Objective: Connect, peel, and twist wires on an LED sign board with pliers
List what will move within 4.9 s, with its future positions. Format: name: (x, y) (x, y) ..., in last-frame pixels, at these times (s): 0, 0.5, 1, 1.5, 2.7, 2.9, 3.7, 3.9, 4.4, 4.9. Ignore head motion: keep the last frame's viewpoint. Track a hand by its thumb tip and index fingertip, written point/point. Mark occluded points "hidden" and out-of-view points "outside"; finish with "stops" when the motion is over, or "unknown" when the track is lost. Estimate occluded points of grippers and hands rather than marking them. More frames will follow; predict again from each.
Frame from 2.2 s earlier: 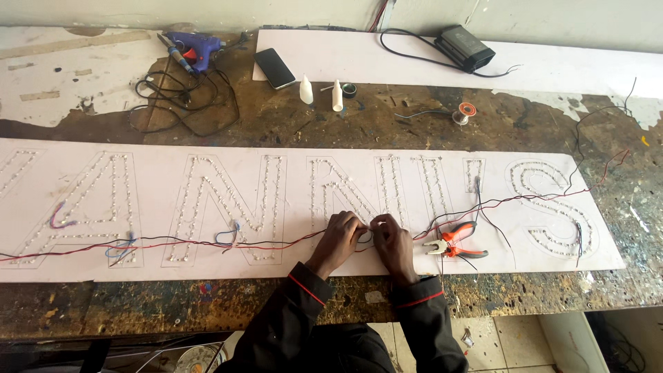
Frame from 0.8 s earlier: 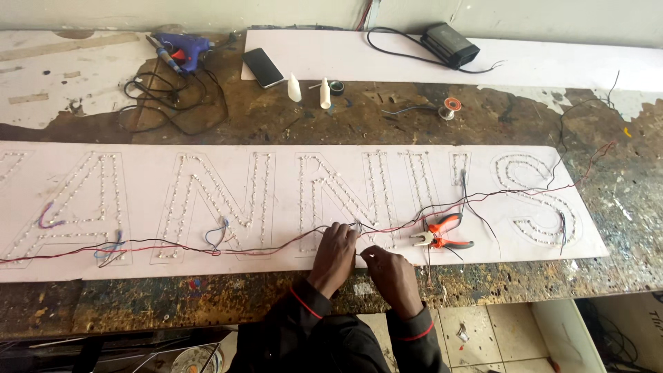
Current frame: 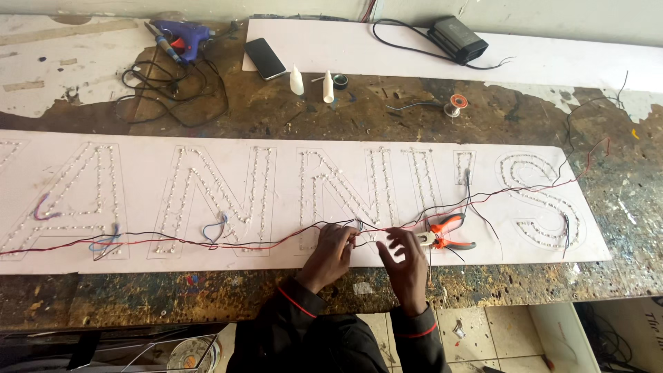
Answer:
red and black twisted wire: (309, 227) (307, 222) (308, 221) (310, 216) (313, 213) (312, 214) (308, 215) stops
left hand: (349, 247)/(358, 236) (349, 244)/(356, 232) (350, 235)/(359, 230) (352, 235)/(359, 234) (360, 237)/(356, 238) (359, 235)/(357, 234) (350, 231)/(353, 234) stops
right hand: (379, 242)/(387, 230) (359, 250)/(363, 254) (362, 236)/(364, 235) (368, 232)/(368, 231) (363, 231)/(366, 231) (361, 227)/(362, 229) (355, 240)/(359, 233) (350, 241)/(347, 243) (360, 227)/(361, 230) (365, 219)/(363, 216)

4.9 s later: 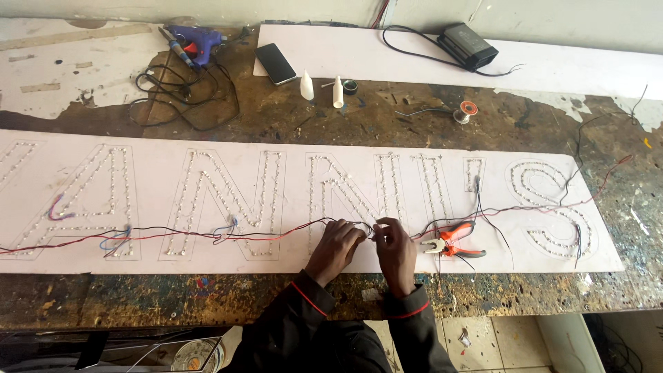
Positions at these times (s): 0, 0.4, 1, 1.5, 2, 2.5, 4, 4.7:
red and black twisted wire: (315, 222) (317, 223) (316, 220) (317, 222) (315, 222) (311, 224) (294, 229) (294, 232)
left hand: (363, 240)/(363, 240) (359, 237)/(361, 243) (354, 240)/(354, 245) (364, 238)/(365, 237) (354, 235)/(356, 241) (354, 234)/(356, 236) (358, 231)/(352, 234) (354, 233)/(353, 228)
right hand: (375, 227)/(373, 223) (364, 250)/(369, 235) (369, 232)/(369, 232) (366, 226)/(370, 230) (357, 242)/(361, 236) (357, 239)/(360, 237) (361, 221)/(362, 221) (354, 231)/(359, 230)

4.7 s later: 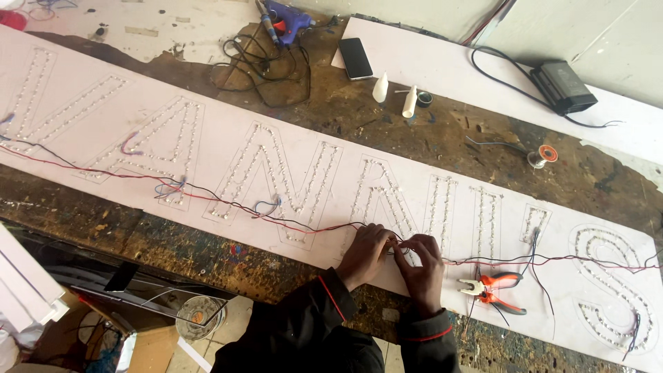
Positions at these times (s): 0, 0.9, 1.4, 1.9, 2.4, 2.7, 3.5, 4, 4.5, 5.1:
right hand: (394, 245)/(400, 245) (388, 251)/(390, 253) (401, 242)/(402, 245) (403, 238)/(406, 241) (406, 249)/(402, 246) (403, 253)/(398, 245) (404, 245)/(407, 245) (405, 242)/(403, 246) (410, 244)/(409, 244) (402, 250)/(405, 247)

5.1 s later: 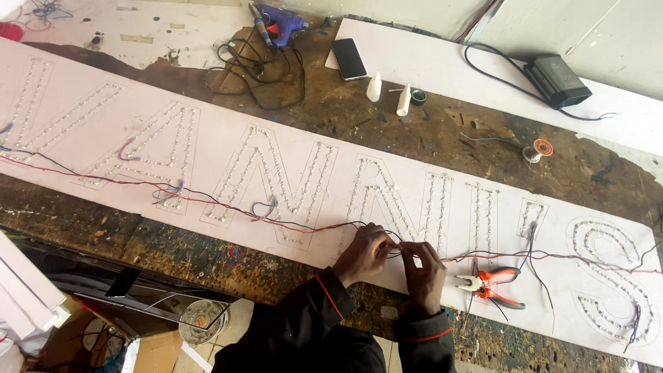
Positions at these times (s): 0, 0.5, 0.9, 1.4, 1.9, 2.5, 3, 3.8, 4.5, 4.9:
red and black twisted wire: (334, 226) (334, 222) (331, 224) (331, 225) (331, 224) (332, 222) (329, 225) (327, 227) (348, 221) (339, 223)
right hand: (399, 249)/(401, 246) (401, 241)/(401, 243) (399, 251)/(397, 245) (390, 252)/(392, 244) (392, 253)/(393, 248) (398, 243)/(397, 246) (399, 244)/(403, 238) (387, 252)/(386, 248) (399, 234)/(401, 248) (407, 234)/(406, 234)

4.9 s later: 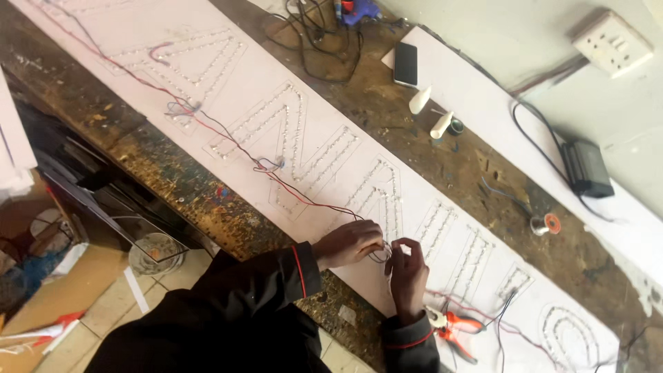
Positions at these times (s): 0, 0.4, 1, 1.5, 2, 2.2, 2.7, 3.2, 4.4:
red and black twisted wire: (334, 207) (339, 210) (355, 212) (356, 211) (351, 210) (352, 210) (351, 210) stops
left hand: (383, 248)/(378, 249) (382, 242)/(381, 241) (389, 240)/(391, 242) (388, 239)/(398, 239) (383, 241)/(394, 242) (387, 239)/(391, 240) (388, 241)/(390, 241) (385, 235)/(388, 236) (383, 236)/(387, 238)

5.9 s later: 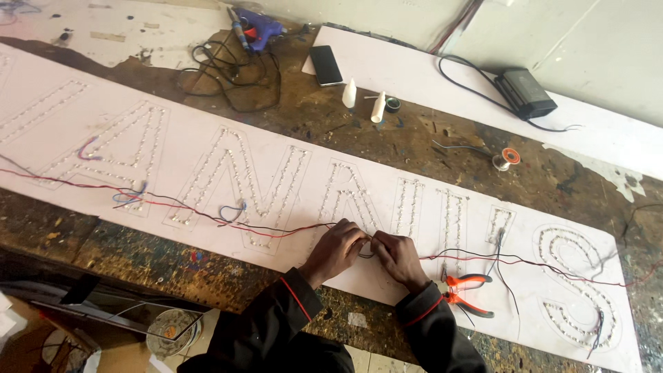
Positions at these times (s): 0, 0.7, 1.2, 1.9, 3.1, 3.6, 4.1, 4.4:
red and black twisted wire: (316, 226) (311, 222) (315, 222) (314, 224) (332, 243) stops
left hand: (364, 243)/(364, 243) (365, 247)/(363, 249) (365, 246)/(362, 248) (358, 236)/(363, 234) (377, 229)/(373, 211) (392, 218)/(401, 208) (385, 210)/(394, 186) (379, 208)/(365, 163)
right hand: (374, 239)/(376, 251) (371, 249)/(371, 249) (378, 250)/(377, 249) (385, 238)/(385, 239) (369, 211)/(366, 207) (368, 204)/(353, 196) (370, 189)/(357, 199) (368, 205)/(375, 179)

